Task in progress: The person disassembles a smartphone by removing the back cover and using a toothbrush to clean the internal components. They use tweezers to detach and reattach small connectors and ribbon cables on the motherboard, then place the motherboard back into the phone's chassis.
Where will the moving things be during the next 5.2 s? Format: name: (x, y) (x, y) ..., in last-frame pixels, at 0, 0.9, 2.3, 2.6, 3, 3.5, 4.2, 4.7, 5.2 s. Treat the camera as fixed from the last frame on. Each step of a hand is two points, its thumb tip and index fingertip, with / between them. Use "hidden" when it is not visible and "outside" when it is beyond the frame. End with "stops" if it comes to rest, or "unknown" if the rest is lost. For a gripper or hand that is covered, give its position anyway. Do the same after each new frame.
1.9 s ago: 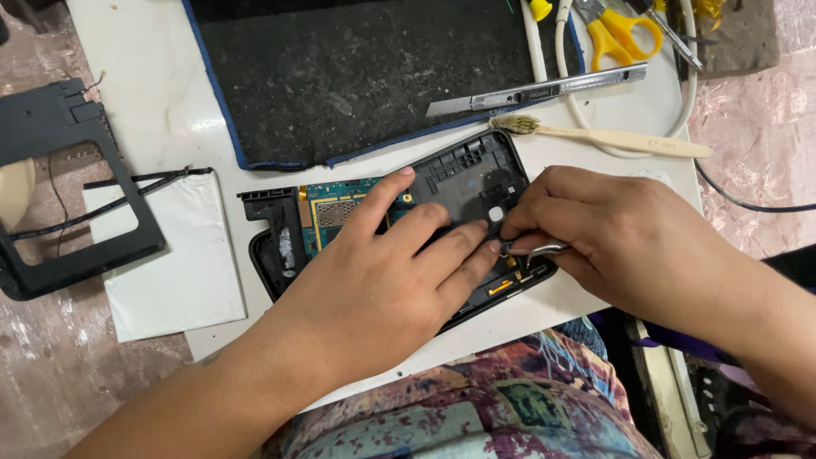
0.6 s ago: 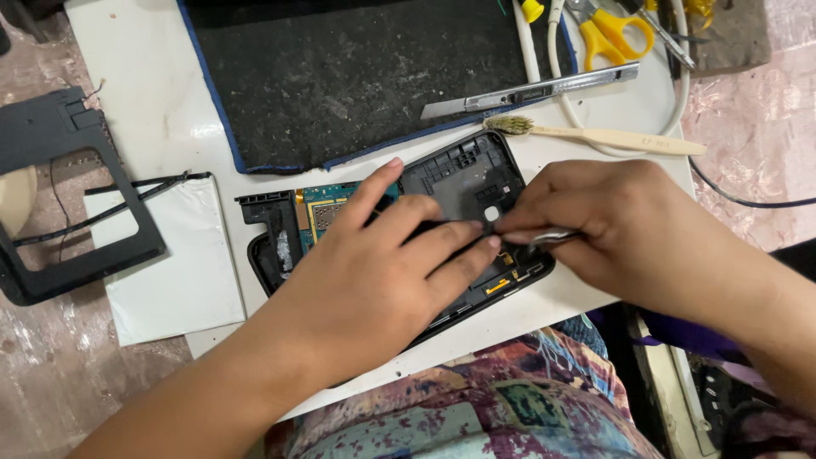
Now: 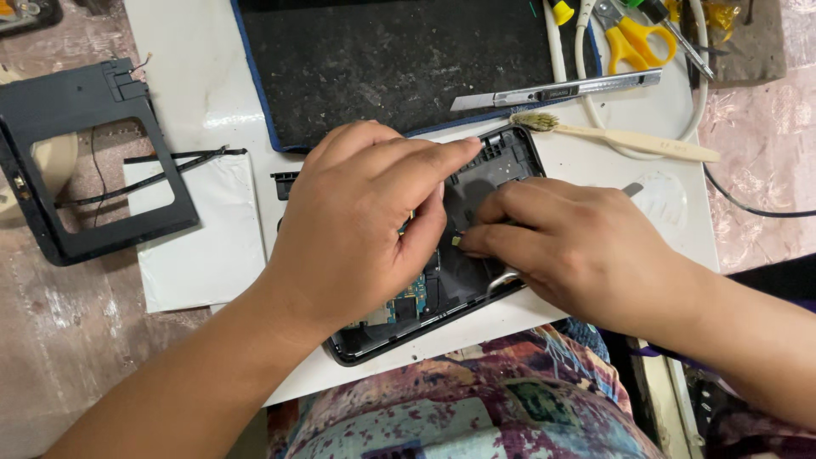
curved metal tweezers: (555, 245) (628, 234) (606, 245) (605, 243) (604, 246) (580, 249) (577, 239) (575, 249) (580, 257)
left hand: (442, 194)/(472, 145) (482, 251)/(519, 226) (480, 282)/(507, 251) (482, 284)/(505, 253) (476, 284)/(503, 248) (479, 281)/(502, 245) (475, 279)/(500, 241) (474, 279)/(489, 247) (472, 279)/(490, 250)
right hand: (509, 261)/(476, 243) (585, 240)/(568, 223) (573, 253)/(539, 232) (576, 253)/(541, 228) (571, 244)/(544, 224) (570, 257)/(536, 236) (546, 251)/(530, 234) (550, 261)/(534, 234) (543, 265)/(532, 235)

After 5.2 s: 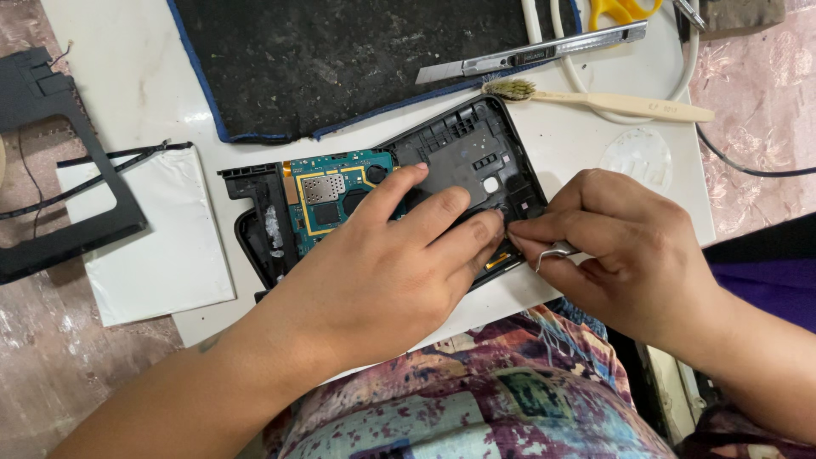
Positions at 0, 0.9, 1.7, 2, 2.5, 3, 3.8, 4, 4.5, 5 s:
curved metal tweezers: (574, 249) (628, 247) (632, 252) (635, 257) (627, 249) (634, 242) (626, 244) (622, 247) (594, 267) (615, 229)
left hand: (457, 278)/(475, 246) (457, 280)/(485, 236) (453, 280)/(483, 239) (456, 279)/(488, 241) (456, 279)/(489, 241) (457, 281)/(490, 245) (465, 282)/(488, 248) (459, 283)/(489, 253) (459, 285)/(493, 244) (464, 284)/(494, 242)
right hand: (535, 258)/(522, 227) (548, 263)/(517, 233) (550, 277)/(517, 242) (546, 267)/(525, 245) (549, 271)/(523, 237) (550, 279)/(517, 239) (542, 276)/(517, 240) (544, 287)/(523, 245) (556, 295)/(528, 238) (568, 239)/(536, 223)

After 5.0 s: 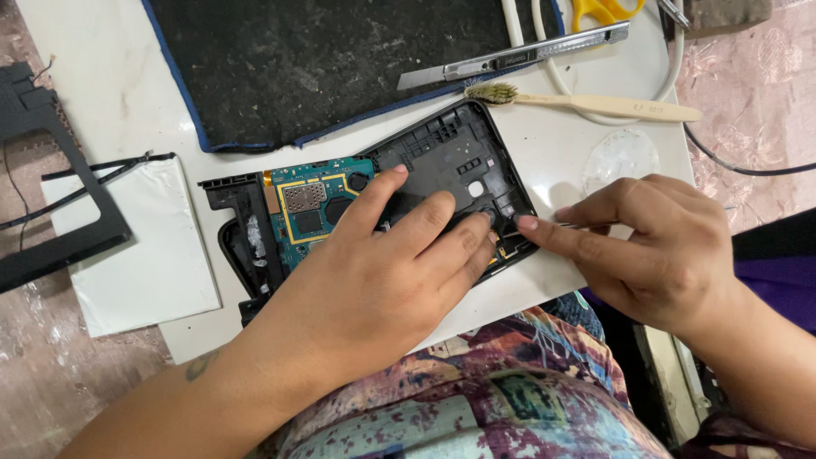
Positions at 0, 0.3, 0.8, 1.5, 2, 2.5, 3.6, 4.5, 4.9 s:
curved metal tweezers: (604, 227) (606, 228) (617, 231) (631, 229) (637, 230) (633, 230) (602, 263) (602, 302) (630, 311)
right hand: (560, 238)/(526, 222) (549, 246)/(520, 223) (558, 249)/(518, 228) (562, 253)/(516, 228) (569, 252)/(513, 227) (565, 250)/(511, 221) (525, 297)/(507, 252) (533, 296)/(537, 280) (602, 295)/(620, 263)

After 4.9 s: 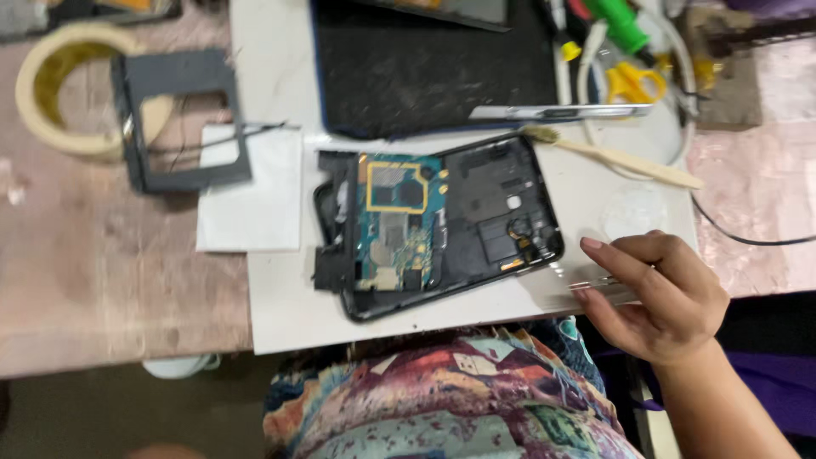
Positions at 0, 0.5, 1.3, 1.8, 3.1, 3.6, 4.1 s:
black phone back cover: (456, 224) (456, 224) (480, 208) (437, 192) hidden outside outside
teal motherboard in black frame: (383, 222) (383, 222) (411, 205) (400, 183) (352, 80) (417, 174) (428, 198)
curved metal tweezers: (618, 278) (637, 210) (572, 210) (531, 200) hidden outside (665, 140)
left hand: (394, 377)/(448, 358) (376, 311)/(393, 155) (379, 288)/(405, 99) (373, 271)/(390, 53) (352, 193)/outside (406, 258)/(431, 81) (322, 284)/(299, 115)
right hand: (596, 267)/(612, 234) (628, 210)/(629, 187) (534, 262)/(555, 199) (480, 259)/(494, 170) unknown

